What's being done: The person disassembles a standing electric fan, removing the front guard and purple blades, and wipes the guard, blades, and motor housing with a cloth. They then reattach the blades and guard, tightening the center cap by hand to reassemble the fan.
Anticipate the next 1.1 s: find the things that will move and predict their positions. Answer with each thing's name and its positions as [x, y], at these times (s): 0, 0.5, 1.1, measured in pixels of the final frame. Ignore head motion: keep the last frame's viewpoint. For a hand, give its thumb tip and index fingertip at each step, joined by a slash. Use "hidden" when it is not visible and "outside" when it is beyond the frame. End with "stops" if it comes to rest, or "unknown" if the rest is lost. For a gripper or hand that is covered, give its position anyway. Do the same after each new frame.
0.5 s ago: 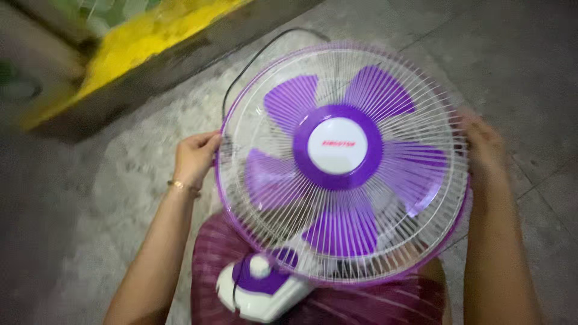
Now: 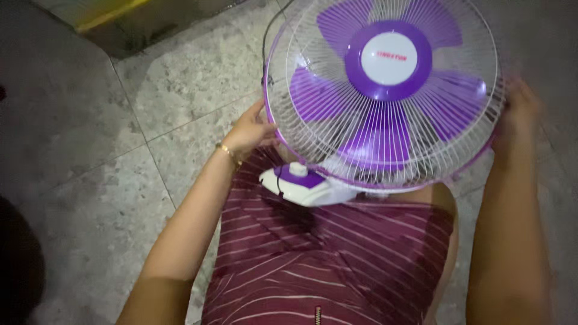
left hand: [277, 128]/[272, 97] [283, 139]/[270, 90] [294, 142]/[257, 106]
right hand: [512, 82]/[498, 77] [460, 157]/[462, 149] [401, 170]/[444, 153]

